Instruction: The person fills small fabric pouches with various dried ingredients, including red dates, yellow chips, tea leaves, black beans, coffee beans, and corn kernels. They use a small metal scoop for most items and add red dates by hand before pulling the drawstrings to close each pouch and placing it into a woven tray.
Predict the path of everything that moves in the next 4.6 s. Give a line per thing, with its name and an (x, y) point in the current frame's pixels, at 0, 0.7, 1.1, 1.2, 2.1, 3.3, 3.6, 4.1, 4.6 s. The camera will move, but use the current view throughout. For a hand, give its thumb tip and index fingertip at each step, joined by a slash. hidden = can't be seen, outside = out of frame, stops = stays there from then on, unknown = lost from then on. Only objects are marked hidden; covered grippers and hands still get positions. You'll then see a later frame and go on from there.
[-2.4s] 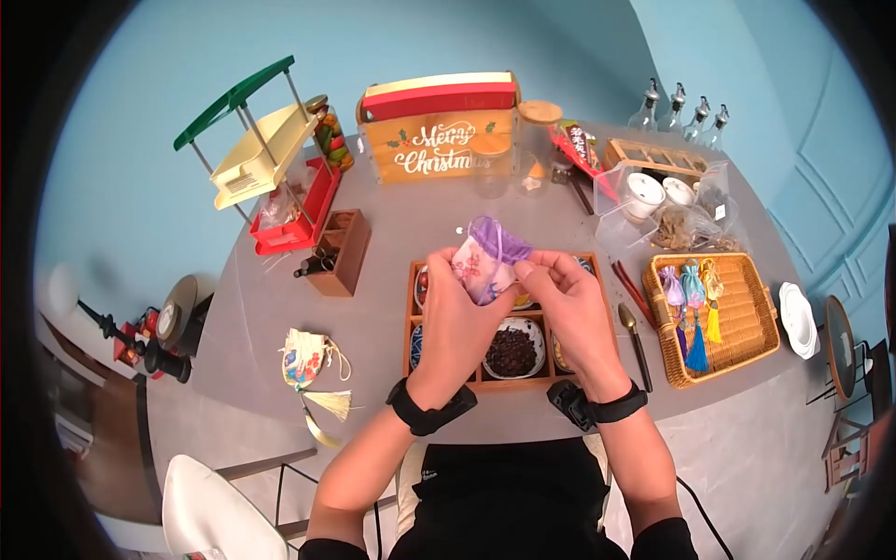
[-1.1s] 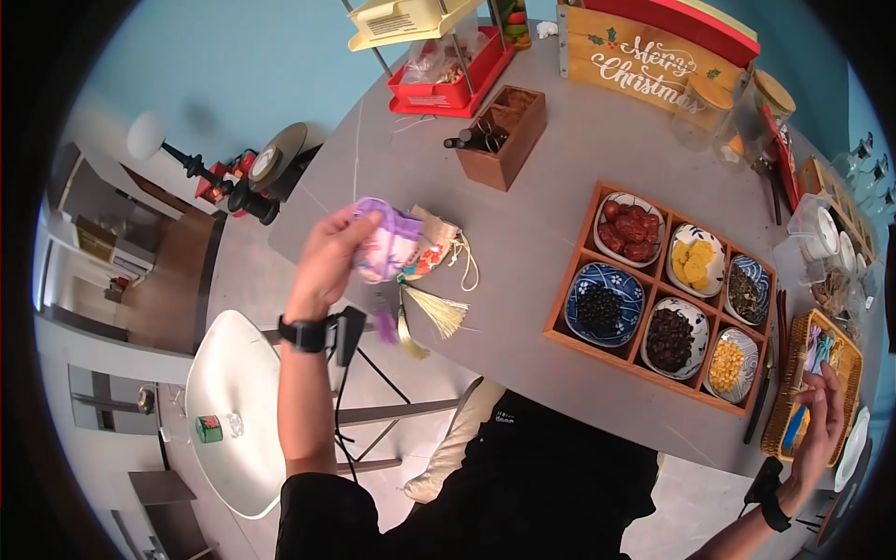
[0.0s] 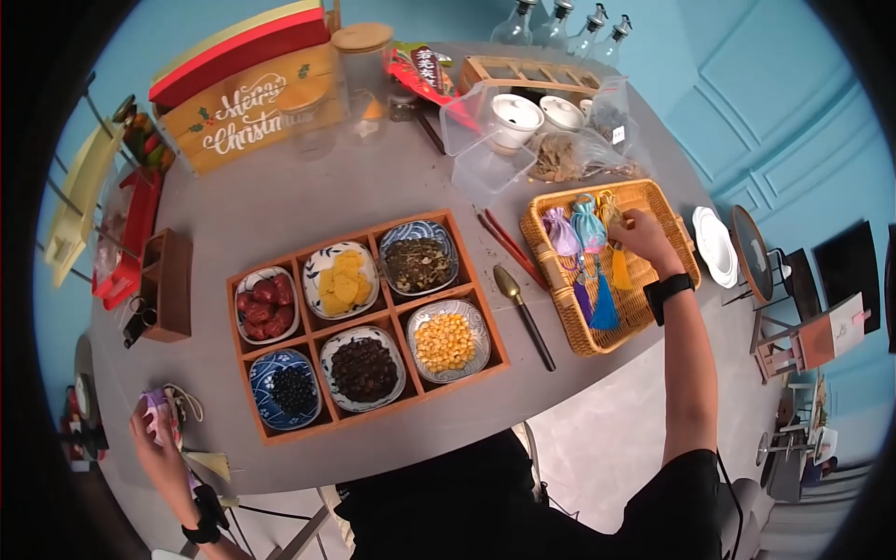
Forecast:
yellow pouch with yellow tassel: (612, 217) (506, 435) (395, 466) (389, 453) (379, 444) (374, 484) (397, 499) (410, 483) (407, 487)
left hand: (156, 414)/(144, 399) (418, 475)/(403, 452) (400, 479)/(392, 466) (394, 478)/(391, 464) (394, 462)/(384, 455) (420, 502)/(391, 448) (420, 518)/(410, 469) (431, 500)/(419, 457) (426, 497)/(406, 457)
right hand: (612, 229)/(624, 220) (527, 437)/(524, 415) (423, 473)/(410, 453) (419, 462)/(413, 442) (419, 465)/(409, 456) (412, 510)/(405, 485) (449, 515)/(435, 508) (441, 527)/(413, 493) (455, 537)/(416, 506)

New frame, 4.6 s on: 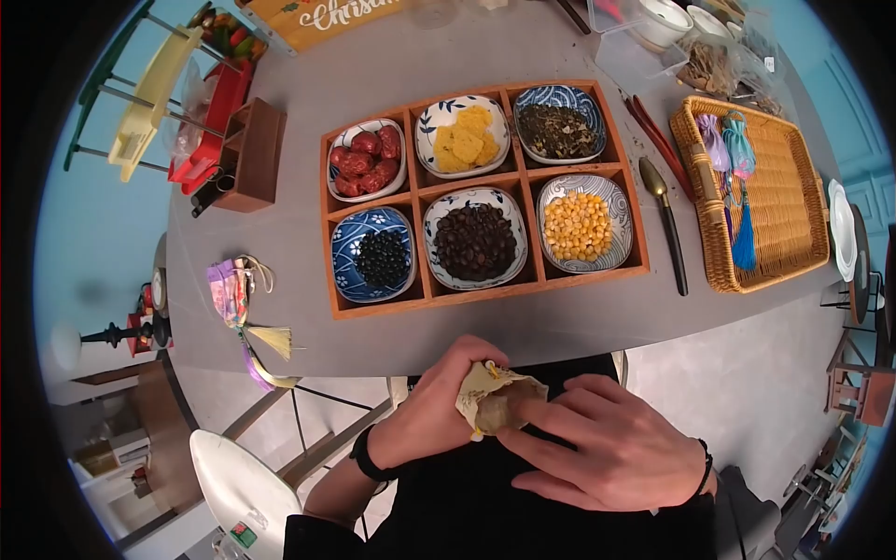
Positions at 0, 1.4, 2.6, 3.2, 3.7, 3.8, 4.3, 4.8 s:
yellow pouch with yellow tassel: (497, 399) (624, 222) (492, 241) (453, 326) (550, 316) (580, 358) (380, 328) (215, 288)
left hand: (509, 414)/(502, 359) (526, 192)/(575, 175) (471, 285)/(487, 202) (460, 356)/(462, 262) (536, 390)/(566, 368) (554, 411)/(576, 401) (383, 375)/(411, 347) (224, 298)/(207, 287)
right hand: (530, 475)/(500, 426) (675, 326)/(685, 300) (680, 283)/(696, 271) (687, 282)/(696, 267) (620, 363)/(662, 278) (591, 410)/(605, 301) (555, 329)/(545, 292) (750, 275)/(733, 271)

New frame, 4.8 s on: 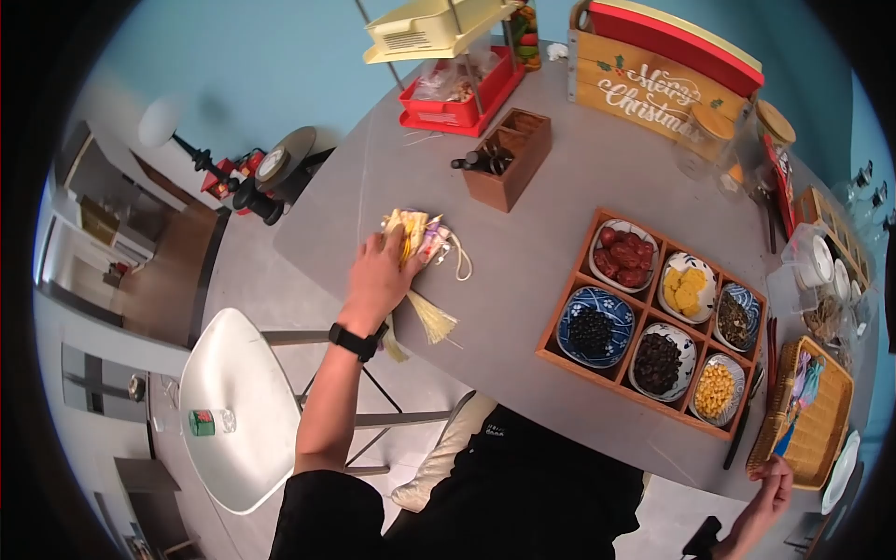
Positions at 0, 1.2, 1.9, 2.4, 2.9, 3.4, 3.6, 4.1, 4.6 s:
light blue pouch with blue tassel: (812, 381) (736, 472) (609, 443) (630, 435) (632, 442) (635, 493) (626, 509) (617, 488) (630, 495)
left hand: (409, 249)/(395, 225) (677, 423)/(685, 416) (593, 456)/(595, 445) (611, 438)/(603, 435) (613, 451)/(614, 447) (627, 488)/(637, 472) (617, 508)/(638, 491) (616, 480)/(641, 465) (600, 530)/(623, 507)
right hand: (780, 464)/(771, 458) (730, 486)/(744, 466) (633, 462)/(656, 448) (636, 461)/(649, 461) (632, 479)/(647, 469) (662, 467)/(677, 466) (644, 457)/(659, 454) (633, 518)/(634, 501) (638, 527)/(645, 518)

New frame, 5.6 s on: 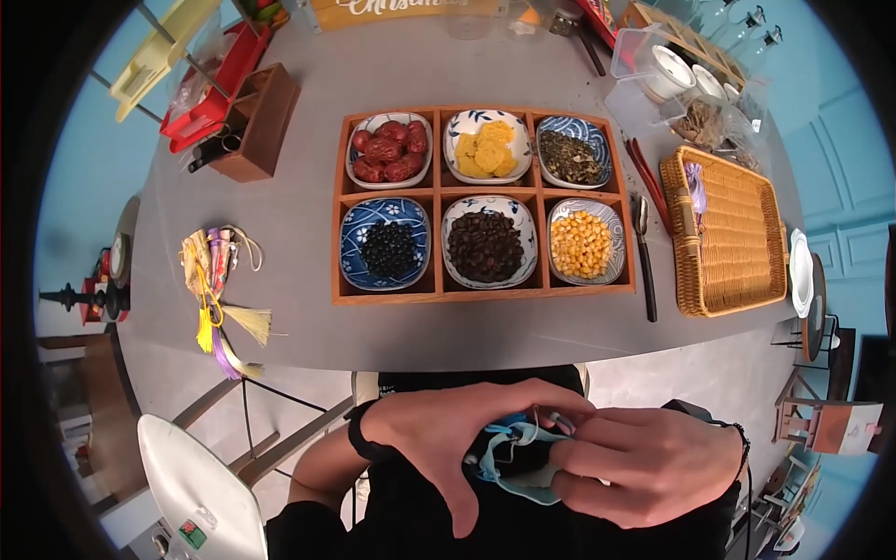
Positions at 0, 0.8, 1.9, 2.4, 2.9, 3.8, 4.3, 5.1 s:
light blue pouch with blue tassel: (521, 459) (445, 405) (487, 243) (469, 236) (390, 328) (395, 331) (196, 266) (190, 281)
lavender pouch with dark purple tassel: (696, 189) (696, 189) (696, 189) (696, 189) (696, 189) (696, 189) (696, 189) (730, 191)
left hand: (463, 543)/(586, 404) (461, 450)/(470, 389) (422, 229)/(469, 196) (407, 231)/(452, 191) (415, 379)/(406, 281) (360, 347)/(382, 313) (195, 273)/(185, 263) (256, 301)/(248, 271)
right hand: (590, 491)/(579, 479) (607, 406)/(609, 401) (631, 343)/(632, 338) (622, 347)/(621, 342) (573, 364)/(574, 356) (476, 358)/(482, 323) (715, 309)/(702, 303) (727, 203)/(734, 194)

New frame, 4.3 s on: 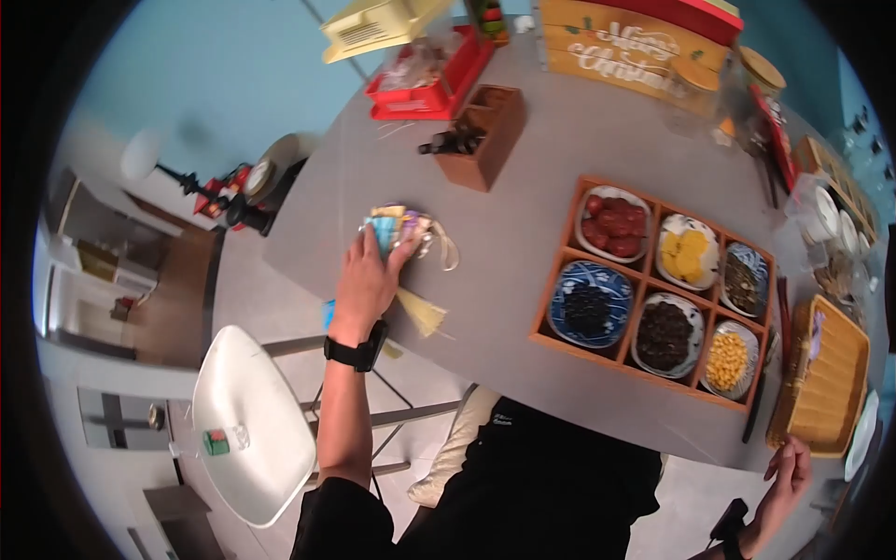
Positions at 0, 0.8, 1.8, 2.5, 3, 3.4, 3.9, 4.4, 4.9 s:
lavender pouch with dark purple tassel: (818, 336) (840, 348) (606, 440) (616, 440) (630, 437) (622, 435) (626, 447) (596, 473) (581, 486)
left hand: (383, 243)/(372, 228) (479, 309)/(480, 280) (586, 450)/(593, 436) (592, 440)/(599, 434) (608, 455)/(610, 451) (588, 430)/(593, 427) (585, 473)/(602, 461) (553, 493)/(555, 485) (537, 547)/(603, 466)
right hand: (794, 445)/(786, 438) (833, 357)/(840, 351) (602, 455)/(618, 431) (630, 485)/(630, 468) (635, 482)/(632, 465) (644, 481)/(642, 467) (633, 491)/(638, 482) (627, 492)/(634, 489) (624, 517)/(626, 503)

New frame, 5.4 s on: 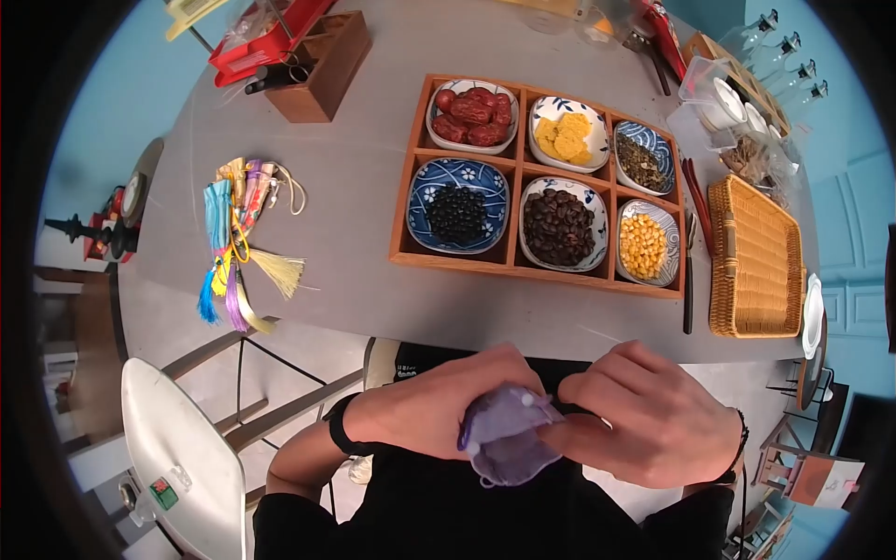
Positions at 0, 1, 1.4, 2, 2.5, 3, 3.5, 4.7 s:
lavender pouch with dark purple tassel: (510, 435) (389, 328) (442, 191) (452, 201) (393, 186) (354, 252) (208, 202) (235, 195)
left hand: (502, 469)/(540, 397) (407, 364)/(395, 292) (382, 194)/(420, 149) (372, 183)/(423, 154) (385, 229)/(387, 160) (378, 270)/(358, 200) (225, 208)/(195, 223) (257, 194)/(219, 198)
right hand: (582, 450)/(569, 432) (579, 426)/(566, 390) (655, 370)/(654, 345) (690, 344)/(687, 327) (698, 322)/(704, 308) (689, 308)/(705, 292) (685, 303)/(697, 296) (688, 304)/(697, 294)

